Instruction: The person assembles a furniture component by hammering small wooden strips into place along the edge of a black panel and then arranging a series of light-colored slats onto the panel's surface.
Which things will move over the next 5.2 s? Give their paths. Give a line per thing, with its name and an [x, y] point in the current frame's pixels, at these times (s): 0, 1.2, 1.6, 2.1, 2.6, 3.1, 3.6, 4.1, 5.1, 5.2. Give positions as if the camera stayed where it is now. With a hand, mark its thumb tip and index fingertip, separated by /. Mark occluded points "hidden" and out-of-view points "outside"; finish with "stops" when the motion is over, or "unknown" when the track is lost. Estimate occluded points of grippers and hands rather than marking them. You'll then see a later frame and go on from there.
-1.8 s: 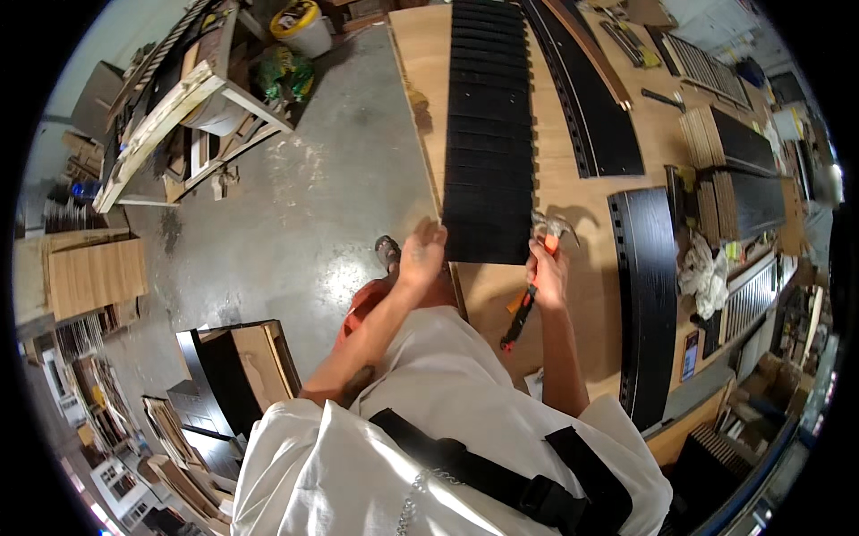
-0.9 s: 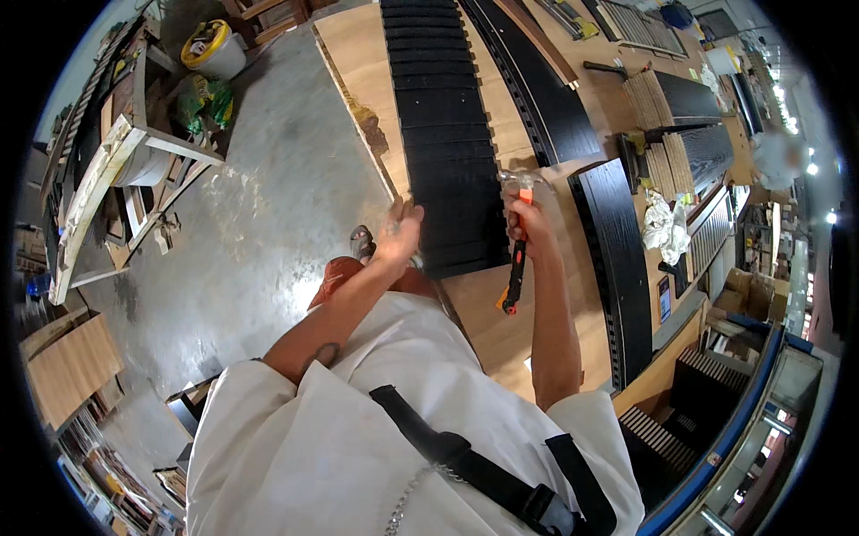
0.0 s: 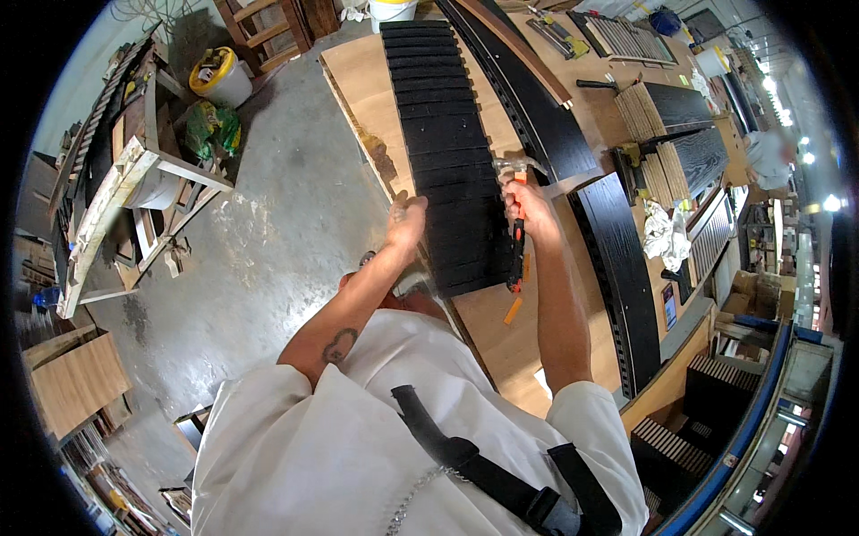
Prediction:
claw hammer with orange and black handle: [518, 220] [529, 321] [529, 321] [529, 321] [450, 376] [414, 341] [417, 346] [413, 335] [442, 350] [429, 346]
long black slatted panel: [443, 145] [458, 164] [449, 170] [477, 181] [472, 186] [469, 192] [473, 192] [472, 187] stops
left hand: [427, 195]/[409, 191] [500, 279]/[509, 278] [464, 273]/[479, 280] [430, 274]/[432, 289] [432, 276]/[437, 293] [456, 282]/[466, 286] [460, 284]/[463, 287] [456, 281]/[460, 287] [443, 273]/[451, 288] [452, 273]/[463, 286]
right hand: [505, 185]/[508, 188] [421, 273]/[439, 288] [430, 276]/[437, 289] [484, 336]/[497, 348] [457, 368]/[457, 357] [419, 324]/[431, 328] [421, 328]/[434, 329] [416, 322]/[430, 324] [441, 338]/[455, 343] [429, 334]/[441, 334]

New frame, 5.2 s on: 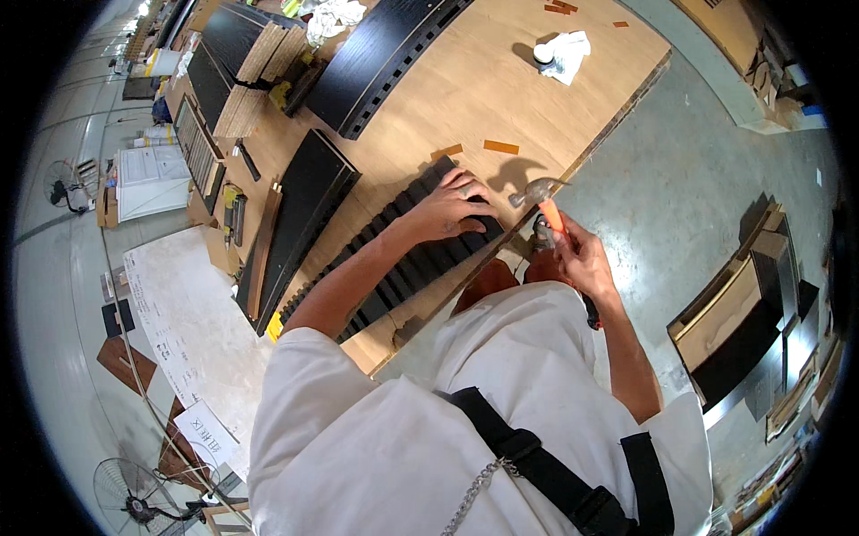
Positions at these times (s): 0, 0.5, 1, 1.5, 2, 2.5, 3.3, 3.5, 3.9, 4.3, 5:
claw hammer with orange and black handle: [564, 241] [561, 252] [559, 256] [575, 256] [528, 253] [533, 249] [580, 244] [574, 240] [574, 248] [489, 232] [300, 321]
long black slatted panel: [387, 255] [390, 253] [390, 254] [388, 255] [387, 252] [385, 252] [368, 261] [372, 259] [361, 273] [392, 252] [339, 304]
left hand: [483, 234]/[494, 215] [486, 221]/[493, 210] [487, 225]/[491, 210] [490, 240]/[497, 226] [478, 218]/[480, 202] [478, 216]/[484, 202] [434, 171]/[438, 149] [435, 164]/[438, 145] [348, 225]/[345, 216] [294, 304]/[295, 304] [324, 351]/[326, 351]
right hand: [554, 239]/[553, 219] [549, 243]/[548, 224] [550, 244]/[549, 227] [566, 251]/[571, 226] [531, 261]/[521, 228] [537, 252]/[529, 221] [577, 242]/[585, 219] [573, 240]/[579, 217] [574, 224]/[574, 224] [496, 195]/[499, 184] [305, 304]/[311, 294]

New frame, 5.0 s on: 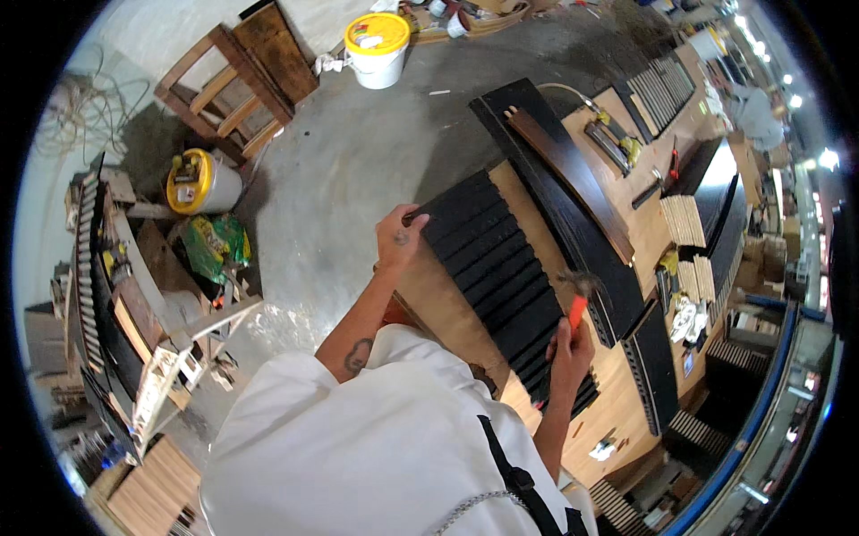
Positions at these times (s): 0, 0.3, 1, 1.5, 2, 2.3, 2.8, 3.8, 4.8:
claw hammer with orange and black handle: [566, 338] [503, 220] [441, 161] [447, 163] [479, 181] [464, 172] [514, 225] [509, 168] [612, 431]
long black slatted panel: [514, 297] [516, 312] [503, 307] [505, 307] [509, 309] [511, 312] [485, 299] [476, 282] [510, 297]
left hand: [425, 216]/[415, 207] [425, 221]/[412, 215] [429, 227]/[418, 223] [430, 228]/[419, 223] [425, 229]/[415, 220] [429, 227]/[416, 218] [433, 236]/[418, 224] [434, 239]/[425, 229] [390, 216]/[399, 219]
right hand: [564, 320]/[563, 317] [489, 220]/[489, 196] [431, 175]/[443, 176] [438, 178]/[430, 174] [452, 187]/[439, 169] [441, 177]/[429, 165] [508, 222]/[512, 195] [433, 166]/[423, 158] [596, 409]/[594, 413]

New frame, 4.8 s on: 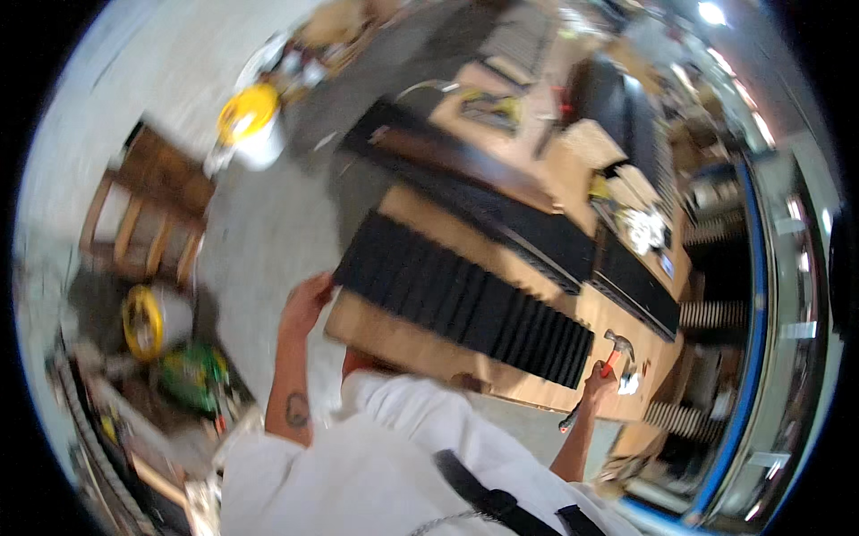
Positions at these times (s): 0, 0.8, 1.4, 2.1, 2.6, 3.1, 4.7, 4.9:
long black slatted panel: [463, 301] [460, 300] [469, 301] [693, 318] [645, 445] outside [590, 433] [457, 412]
left hand: [324, 278]/[334, 277] [300, 255]/[301, 262] [333, 256]/[329, 258] [765, 468]/[808, 409] unknown
right hand: [597, 360]/[597, 364] [579, 370]/[587, 370] [566, 355]/[571, 365] [580, 365]/[565, 347] [560, 369]/[555, 344] unknown

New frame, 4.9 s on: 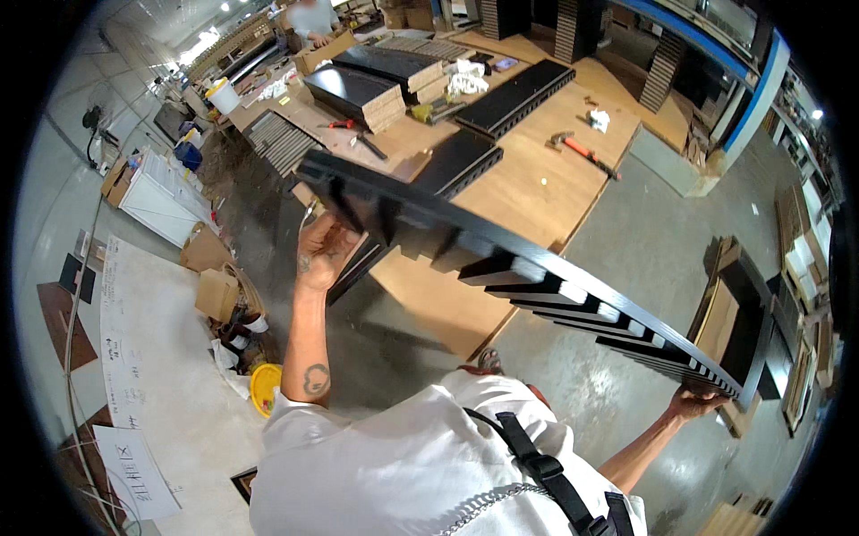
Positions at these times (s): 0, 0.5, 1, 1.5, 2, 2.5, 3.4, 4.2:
long black slatted panel: [530, 275] [438, 369] [265, 333] [224, 266] [198, 214] [190, 182] [214, 172] [212, 153]
left hand: [350, 237]/[351, 206] [214, 298]/[224, 278] [174, 322]/[181, 304] [156, 268]/[160, 255] [149, 223]/[159, 210] [169, 173]/[180, 164] [190, 142]/[202, 135] [198, 133]/[206, 129]
right hand: [725, 399]/[717, 382] [682, 417]/[681, 404] [486, 344]/[470, 346] [418, 289]/[420, 268] [304, 221]/[322, 205] [216, 197]/[242, 181] [260, 225]/[269, 225] [228, 194]/[243, 185]

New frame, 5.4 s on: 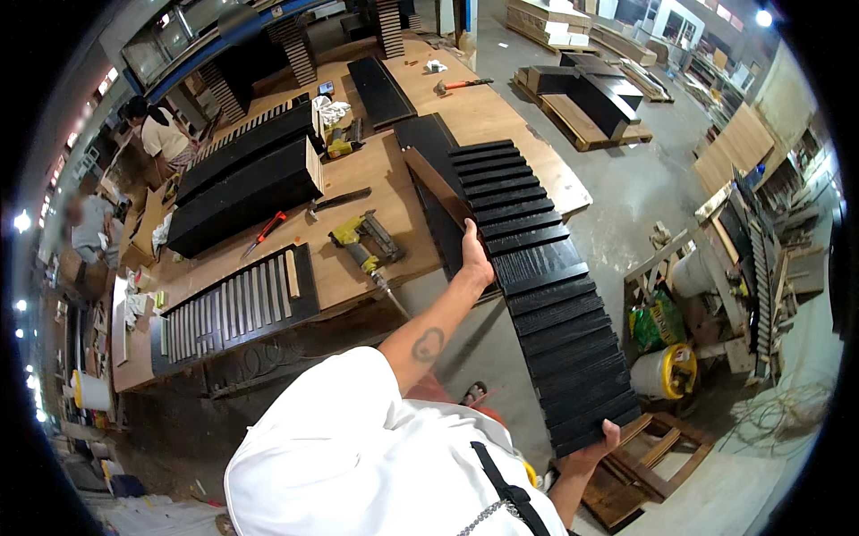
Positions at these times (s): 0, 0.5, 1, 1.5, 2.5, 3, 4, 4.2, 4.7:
long black slatted panel: [548, 281] [524, 230] [491, 190] [457, 200] [462, 199] [470, 200] [458, 191] stops
brown wooden rail with dowel ends: [447, 198] [447, 198] [430, 207] [410, 210] [423, 192] [405, 211] [269, 438] [229, 403] [199, 291]
left hand: [468, 219]/[501, 217] [462, 197]/[470, 205] [451, 208]/[413, 195] [431, 217]/[404, 214] [455, 202]/[428, 192] [442, 213]/[410, 210] [288, 451]/[301, 451] [289, 508]/[296, 505] outside/[239, 524]
right hand: [609, 424]/[608, 389] [620, 339]/[610, 318] [611, 311]/[605, 295] [545, 307]/[532, 312] [535, 290]/[532, 291] [535, 278]/[533, 284] [365, 424]/[358, 400] [316, 402]/[318, 379] [257, 280]/[259, 254]

